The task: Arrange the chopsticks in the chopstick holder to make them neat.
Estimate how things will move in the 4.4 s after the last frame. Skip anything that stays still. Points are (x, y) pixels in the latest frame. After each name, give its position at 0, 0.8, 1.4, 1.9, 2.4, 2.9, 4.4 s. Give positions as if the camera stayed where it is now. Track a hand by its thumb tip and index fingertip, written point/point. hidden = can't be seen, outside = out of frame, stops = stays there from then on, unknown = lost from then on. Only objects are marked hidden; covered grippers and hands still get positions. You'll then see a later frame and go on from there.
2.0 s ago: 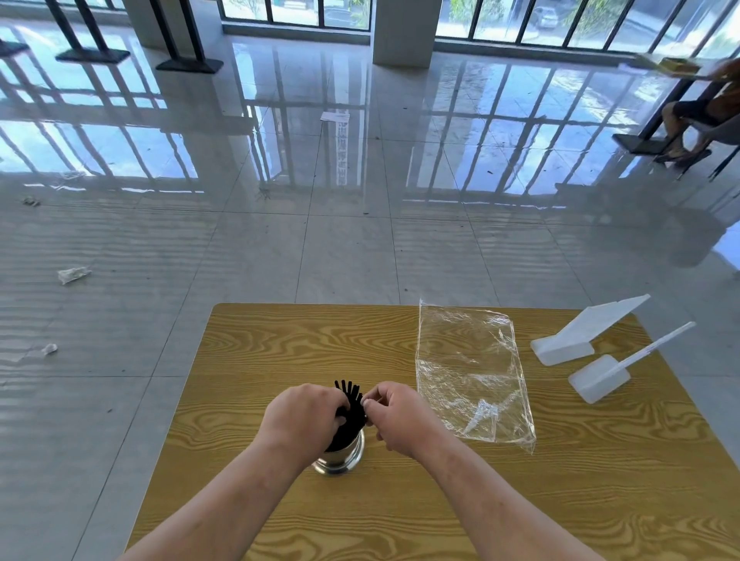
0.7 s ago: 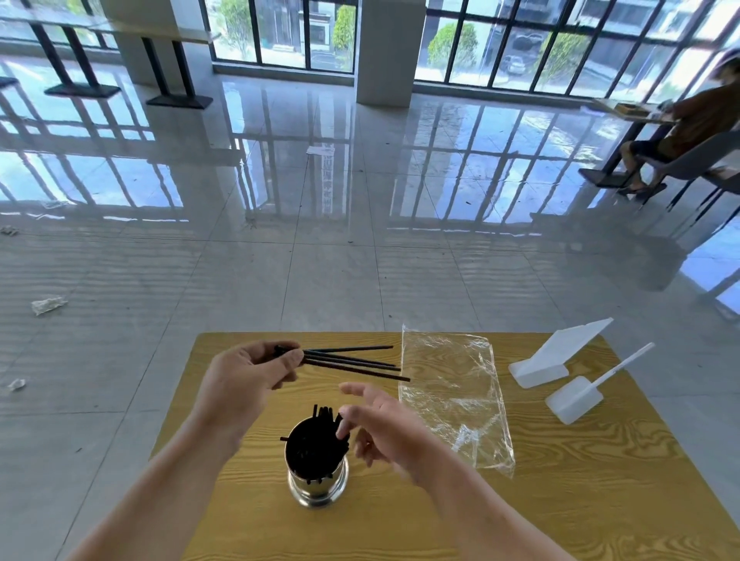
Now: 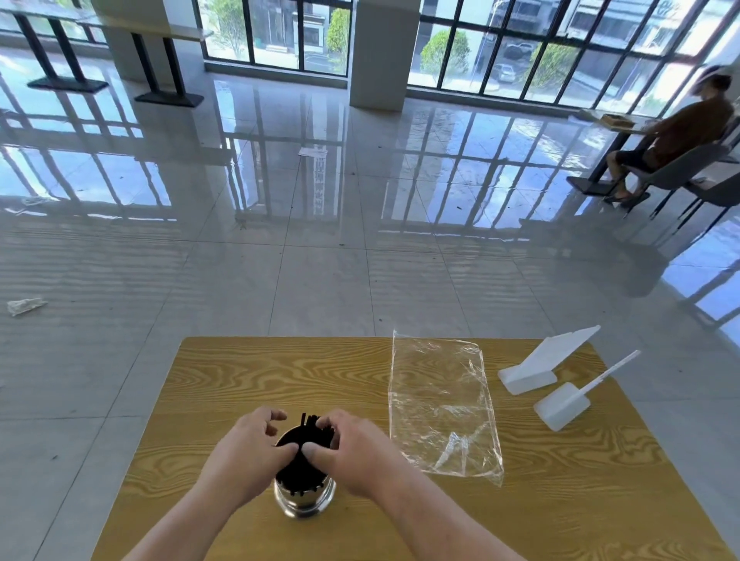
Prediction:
bunch of black chopsticks: hidden hidden (298, 418) (277, 358) (326, 396) hidden hidden
left hand: (296, 443)/(286, 417) (312, 421)/(312, 428) (296, 408)/(296, 410) (247, 346)/(246, 336) (285, 415)/(290, 416) (312, 495)/(301, 470) (274, 379)/(275, 373)
right hand: (306, 445)/(315, 428) (334, 429)/(337, 420) (351, 431)/(343, 430) (347, 435)/(336, 436) (342, 365)/(329, 384) (303, 441)/(310, 438) (358, 399)/(353, 410)

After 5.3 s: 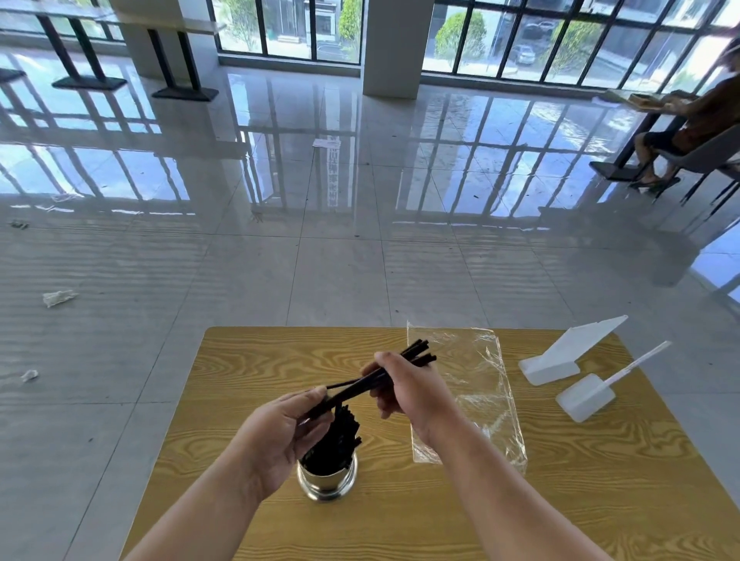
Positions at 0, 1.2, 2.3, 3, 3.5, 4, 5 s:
bunch of black chopsticks: hidden hidden hidden (308, 398) (305, 409) (298, 389) (358, 384)
left hand: (326, 396)/(330, 398) (338, 438)/(339, 439) (322, 403)/(323, 405) (304, 372)/(307, 370) (304, 388)/(310, 390) (279, 364)/(290, 346) (308, 402)/(302, 397)
right hand: (376, 355)/(360, 377) (354, 428)/(348, 438) (365, 416)/(357, 422) (371, 414)/(362, 421) (326, 413)/(301, 396) (348, 416)/(326, 401) (363, 359)/(368, 385)

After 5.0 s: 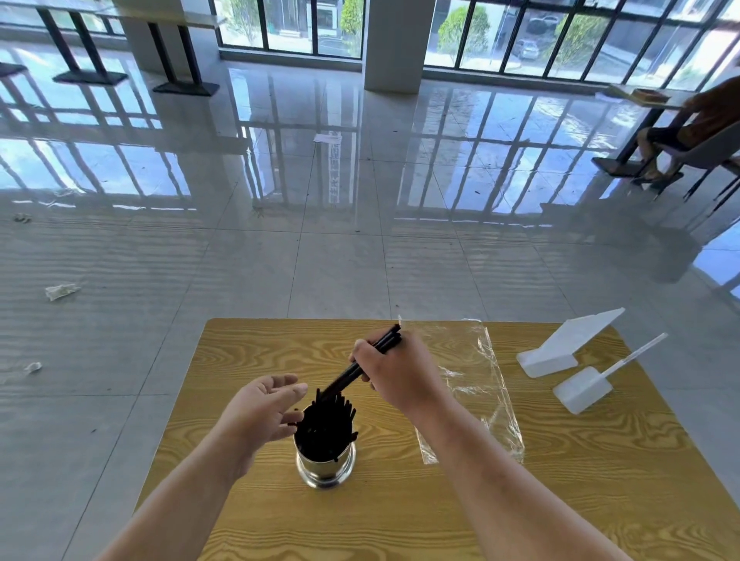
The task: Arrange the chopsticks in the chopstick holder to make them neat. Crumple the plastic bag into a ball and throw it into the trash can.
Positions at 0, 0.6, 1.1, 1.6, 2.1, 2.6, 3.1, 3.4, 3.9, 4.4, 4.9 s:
clear plastic bag: (465, 385) (465, 385) (465, 385) (465, 385) (465, 385) (465, 385) (473, 414) (485, 428) (497, 430) (517, 484) outside
left hand: (305, 389)/(300, 384) (341, 399)/(323, 363) (417, 388)/(396, 347) (452, 393)/(432, 351) (458, 415)/(434, 369) (449, 421)/(418, 386) (433, 422)/(416, 389) (447, 421)/(441, 408) (507, 466)/(508, 437) (511, 446)/(518, 488) outside
right hand: (359, 346)/(364, 371) (357, 387)/(370, 374) (425, 382)/(438, 363) (467, 382)/(475, 365) (482, 402)/(494, 383) (487, 406)/(500, 384) (510, 412)/(522, 397) (522, 424)/(519, 418) (493, 409)/(498, 413) (551, 511)/(531, 489) outside/(646, 559)

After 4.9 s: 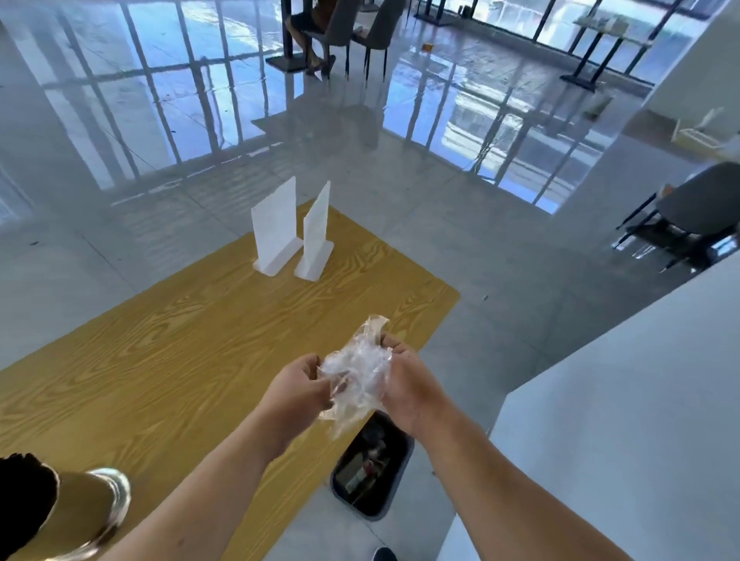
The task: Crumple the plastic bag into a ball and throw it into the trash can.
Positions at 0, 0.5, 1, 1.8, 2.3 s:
clear plastic bag: (357, 372) (424, 369) (431, 390) (395, 428) (379, 438)
left hand: (342, 375)/(337, 378) (405, 378)/(389, 378) (410, 406)/(381, 373) (400, 393)/(388, 360) (397, 399)/(388, 362)
right hand: (365, 365)/(349, 347) (413, 371)/(403, 370) (437, 394)/(438, 382) (400, 441)/(397, 434) (389, 452)/(387, 448)

